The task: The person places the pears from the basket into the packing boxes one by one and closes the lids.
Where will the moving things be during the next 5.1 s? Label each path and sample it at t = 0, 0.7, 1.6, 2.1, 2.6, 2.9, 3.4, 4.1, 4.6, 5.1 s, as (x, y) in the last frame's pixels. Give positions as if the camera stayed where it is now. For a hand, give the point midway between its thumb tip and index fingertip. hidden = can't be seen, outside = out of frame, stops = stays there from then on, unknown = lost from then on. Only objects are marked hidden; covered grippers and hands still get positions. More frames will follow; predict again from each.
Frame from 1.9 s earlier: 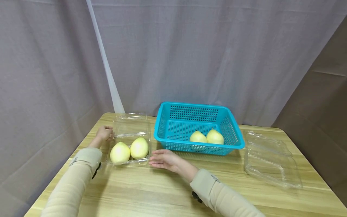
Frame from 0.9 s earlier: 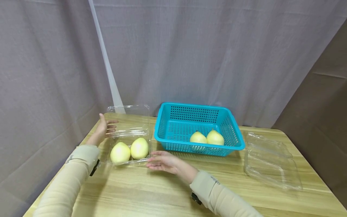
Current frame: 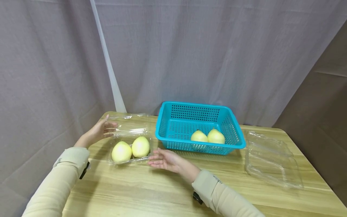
left hand: (121, 121) (121, 127) (119, 137) (120, 140) (118, 140) (117, 147) (116, 163) stops

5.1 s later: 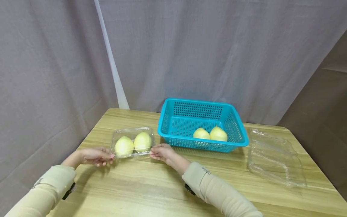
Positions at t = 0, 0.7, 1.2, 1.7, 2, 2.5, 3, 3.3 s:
left hand: (120, 159) (115, 162) (116, 156) (135, 136) (145, 134) (168, 123) (184, 122) (185, 119)
right hand: (157, 149) (164, 149) (171, 149) (178, 151) (184, 152) (196, 149) (205, 143) (208, 136)

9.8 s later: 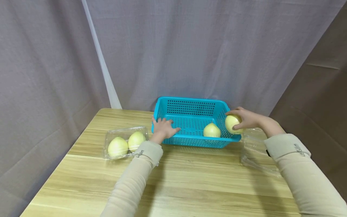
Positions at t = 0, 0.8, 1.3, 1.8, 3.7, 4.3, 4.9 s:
pale yellow pear: (235, 124) (253, 129) (258, 138) (258, 146) (253, 155) stops
right hand: (234, 122) (251, 126) (256, 134) (257, 142) (250, 150) (250, 150) (249, 144)

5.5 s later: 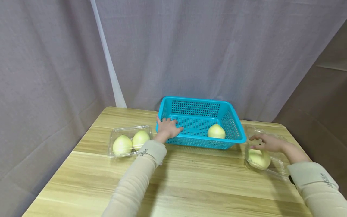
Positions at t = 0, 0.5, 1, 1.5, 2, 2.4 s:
right hand: (254, 143) (251, 136) (246, 131) (236, 129) (227, 127) (221, 125)

